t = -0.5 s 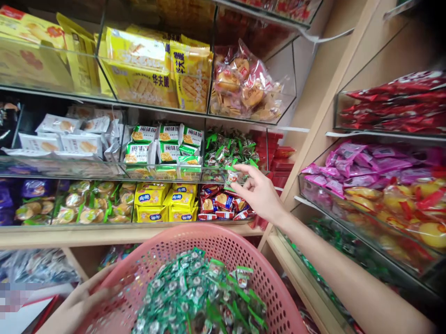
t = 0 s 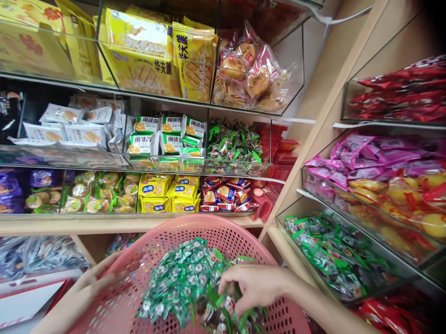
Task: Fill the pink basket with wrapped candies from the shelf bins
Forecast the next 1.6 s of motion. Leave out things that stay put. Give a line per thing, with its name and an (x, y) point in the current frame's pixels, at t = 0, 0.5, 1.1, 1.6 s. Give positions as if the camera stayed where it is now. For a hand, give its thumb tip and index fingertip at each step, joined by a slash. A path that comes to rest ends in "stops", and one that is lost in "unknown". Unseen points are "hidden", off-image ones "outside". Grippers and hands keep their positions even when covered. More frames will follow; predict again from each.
pink perforated plastic basket: (190, 286) (191, 286) (192, 290) (191, 298)
bunch of dark brown and green wrapped candies: (226, 311) (231, 303) (231, 308) (229, 315)
right hand: (240, 317)/(221, 294) (222, 268)/(207, 256) (251, 294)/(231, 276) (211, 326)/(205, 313)

